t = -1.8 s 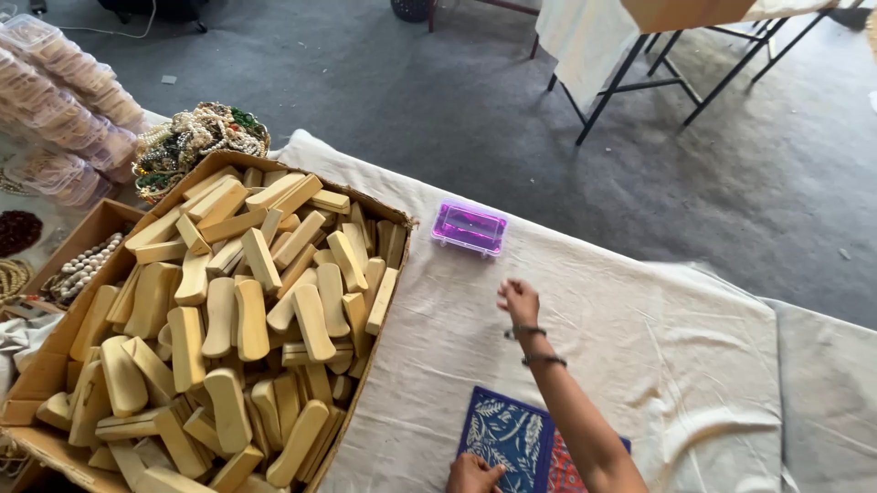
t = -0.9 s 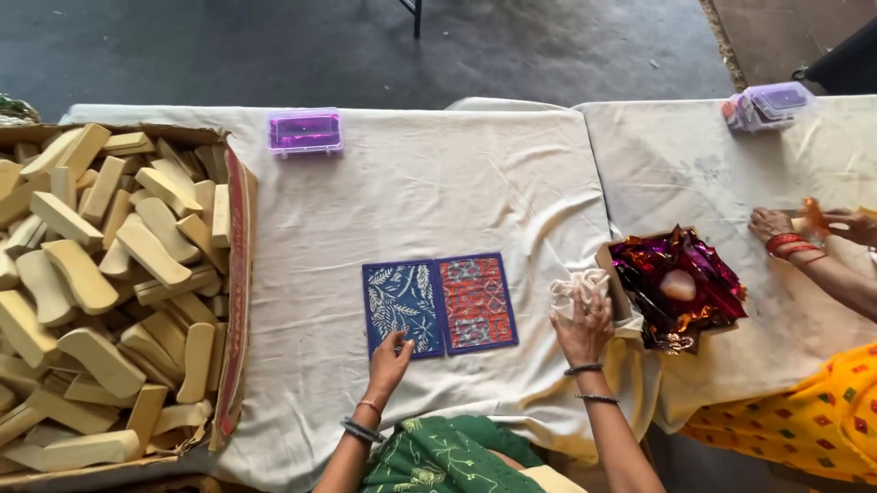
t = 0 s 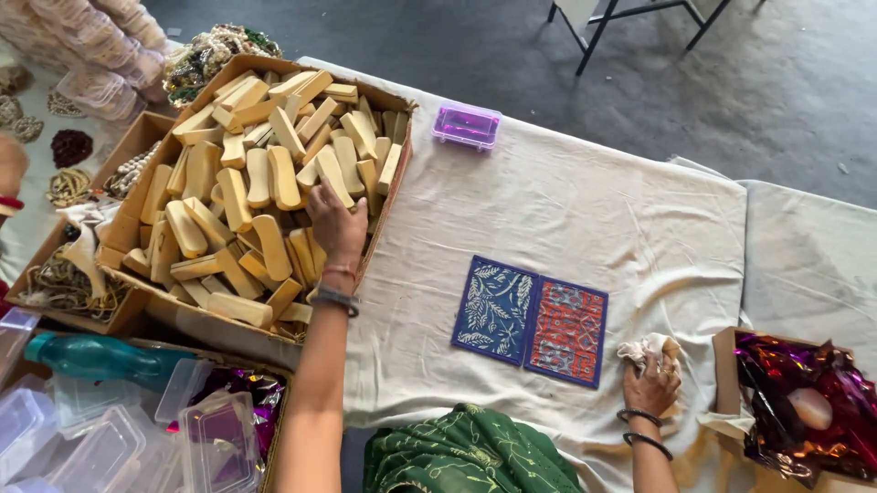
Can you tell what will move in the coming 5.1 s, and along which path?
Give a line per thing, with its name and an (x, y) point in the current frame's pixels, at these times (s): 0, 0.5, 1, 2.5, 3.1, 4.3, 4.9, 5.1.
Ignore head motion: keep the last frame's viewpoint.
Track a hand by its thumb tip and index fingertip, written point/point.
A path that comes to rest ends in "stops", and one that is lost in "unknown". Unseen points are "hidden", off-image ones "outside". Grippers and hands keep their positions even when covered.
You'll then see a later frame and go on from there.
white wiping cloth: (647, 352) (654, 350) (548, 319) (540, 298) (576, 288) (553, 287) (525, 318) (530, 346)
smooth pale wooden block: (334, 178) (337, 203) (516, 303) (526, 327) (537, 315) (535, 319) (522, 291) (503, 292)
left hand: (363, 196)/(326, 177) (352, 214)/(335, 201) (500, 284)/(519, 293) (514, 300)/(531, 308) (528, 301)/(537, 318) (526, 293)/(538, 320) (512, 284)/(530, 287) (492, 275)/(502, 285)
right hand: (628, 359)/(647, 352) (647, 355)/(661, 343) (548, 332)/(560, 319) (527, 320)/(536, 298) (563, 299)/(572, 282) (545, 291)/(539, 281) (516, 337)/(528, 316) (524, 362)/(526, 335)

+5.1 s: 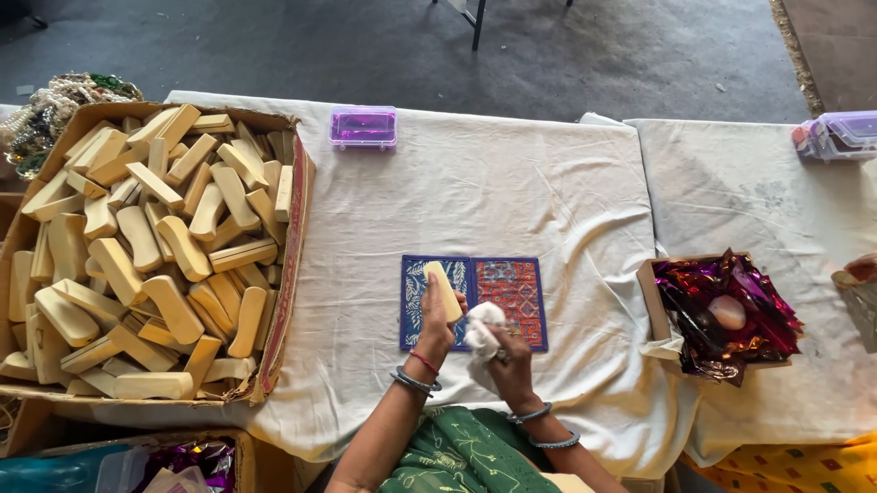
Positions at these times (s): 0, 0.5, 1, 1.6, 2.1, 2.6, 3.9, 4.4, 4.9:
white wiping cloth: (484, 336) (484, 278) (463, 334) (476, 276) (487, 311) (461, 320) (465, 317) (459, 316) (463, 354)
smooth pale wooden block: (443, 292) (476, 317) (449, 292) (457, 297) (463, 300) (466, 289) (457, 293) (462, 286) (448, 300)
left hand: (433, 275)/(445, 282) (465, 297)/(485, 301) (427, 276)/(459, 278) (458, 283)/(476, 273) (460, 295)/(464, 279) (440, 286)/(478, 285) (442, 285)/(460, 283) (437, 285)/(467, 290) (442, 286)/(456, 281)
right hand: (481, 353)/(477, 327) (480, 289)/(475, 276) (462, 350)/(461, 328) (470, 278)/(478, 252) (482, 315)/(485, 291) (456, 335)/(457, 309) (468, 328)/(467, 303) (453, 335)/(456, 312) (452, 371)/(456, 348)

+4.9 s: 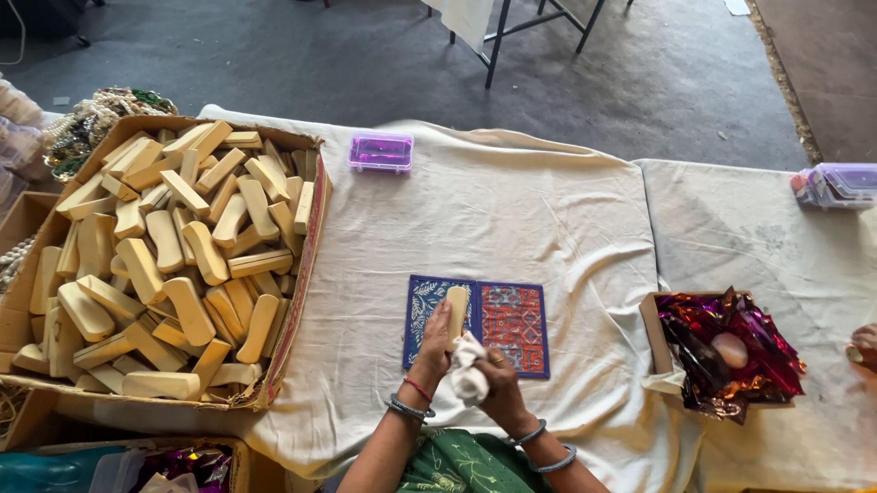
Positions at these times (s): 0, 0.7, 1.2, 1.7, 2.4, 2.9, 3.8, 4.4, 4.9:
white wiping cloth: (469, 368) (490, 303) (482, 328) (488, 351) (483, 359) (486, 305) (476, 339) (471, 326) (520, 315)
smooth pale wooden block: (455, 315) (470, 336) (467, 327) (464, 319) (472, 315) (478, 348) (483, 302) (474, 320) (468, 334)
left hand: (450, 301)/(463, 298) (468, 311)/(483, 311) (468, 309)/(485, 312) (450, 297)/(467, 297) (457, 302)/(472, 294) (474, 310)/(488, 313) (464, 302)/(484, 306) (463, 309)/(478, 302) (447, 318)/(467, 323)
right hand: (457, 385)/(461, 362) (477, 308)/(477, 292) (470, 331)/(488, 313) (469, 354)/(471, 339) (484, 350)/(490, 333) (477, 310)/(485, 293) (461, 342)/(470, 310) (462, 332)/(471, 300) (537, 298)/(528, 277)

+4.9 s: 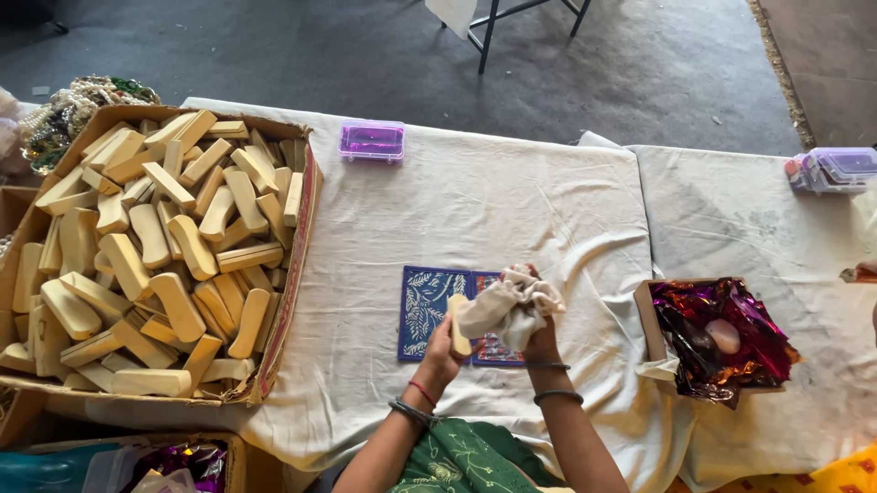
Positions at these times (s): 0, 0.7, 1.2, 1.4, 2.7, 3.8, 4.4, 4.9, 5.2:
white wiping cloth: (513, 307) (485, 323) (509, 304) (519, 294) (498, 283) (512, 273) (499, 349) (490, 309) (498, 325)
smooth pale wooden block: (460, 326) (469, 303) (479, 312) (474, 302) (483, 309) (487, 313) (466, 300) (476, 307) (482, 311)
left hand: (439, 311)/(460, 315) (463, 302)/(477, 294) (466, 298)/(484, 298) (463, 293)/(484, 292) (468, 290)/(497, 287) (478, 300)/(494, 303) (474, 292)/(476, 293) (469, 299)/(487, 311) (484, 299)/(499, 310)
right hand: (529, 290)/(520, 268) (499, 320)/(501, 289) (508, 294)/(509, 287) (527, 290)/(536, 276) (485, 282)/(497, 263) (499, 276)/(503, 270) (505, 322)/(509, 314) (481, 297)/(496, 274) (497, 275)/(489, 274)

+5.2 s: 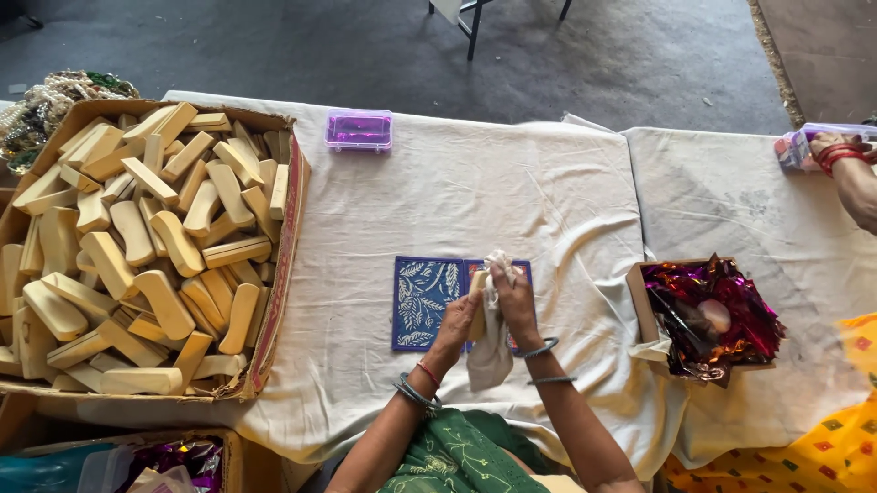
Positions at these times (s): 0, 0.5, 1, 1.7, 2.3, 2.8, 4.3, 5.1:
white wiping cloth: (493, 318) (476, 325) (519, 291) (512, 350) (569, 335) (557, 346) (506, 282) (459, 290)
smooth pale wooden block: (477, 304) (465, 290) (494, 310) (439, 292) stops
grooved pale wooden block: (237, 251) (237, 251) (237, 251) (237, 251) (237, 251) (237, 251) (423, 287) (437, 297)
left hand: (479, 292)/(494, 302) (446, 276)/(451, 271) (484, 302)/(500, 318) (441, 300)/(436, 296) (426, 309)/(422, 300) (270, 313)/(270, 304) (412, 272)/(433, 269) (454, 287)/(471, 273)
right hand: (491, 267)/(484, 267) (473, 320)/(475, 310) (509, 288)/(510, 282) (510, 331)/(519, 321) (566, 314)/(583, 309) (542, 351)/(565, 326) (530, 269)/(531, 263) (462, 291)/(468, 267)

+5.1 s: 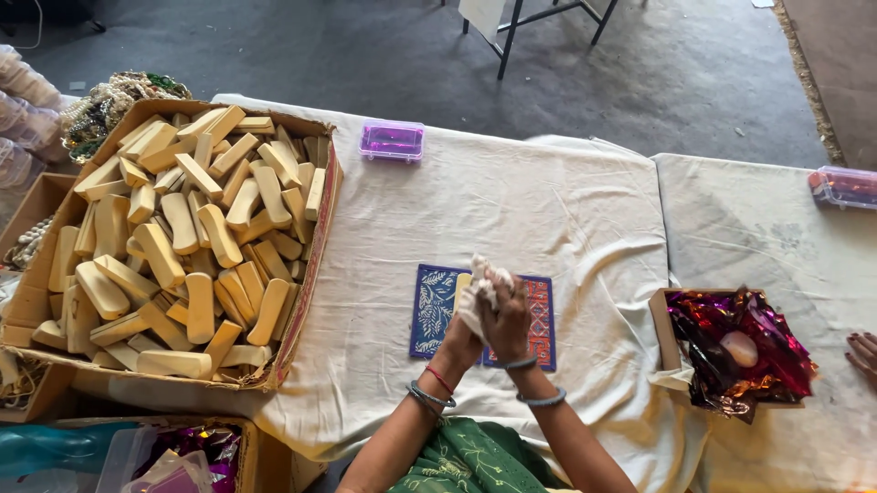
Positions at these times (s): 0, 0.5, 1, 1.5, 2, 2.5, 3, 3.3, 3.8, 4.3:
white wiping cloth: (480, 294) (496, 337) (483, 287) (494, 342) (484, 314) (466, 328) (476, 349) (466, 330) (465, 333) (493, 313)
grooved pale wooden block: (458, 300) (466, 306) (473, 320) (463, 305) (465, 302) (467, 298) (454, 307) (468, 294) (462, 297) hidden
left hand: (475, 292)/(492, 279) (454, 288)/(464, 271) (455, 293)/(488, 287) (456, 292)/(465, 289) (478, 306)/(492, 308) (455, 295)/(474, 293) (438, 285)/(464, 294) (461, 294)/(483, 299) (463, 294)/(475, 289) (471, 305)/(484, 307)
right hand: (483, 296)/(490, 272) (491, 341)/(499, 323) (480, 305)/(487, 280) (489, 343)/(490, 327) (493, 289)/(500, 281) (474, 319)/(481, 317) (480, 347)/(485, 341) (469, 325)/(479, 296) (471, 331)/(484, 312) (500, 303)/(509, 296)

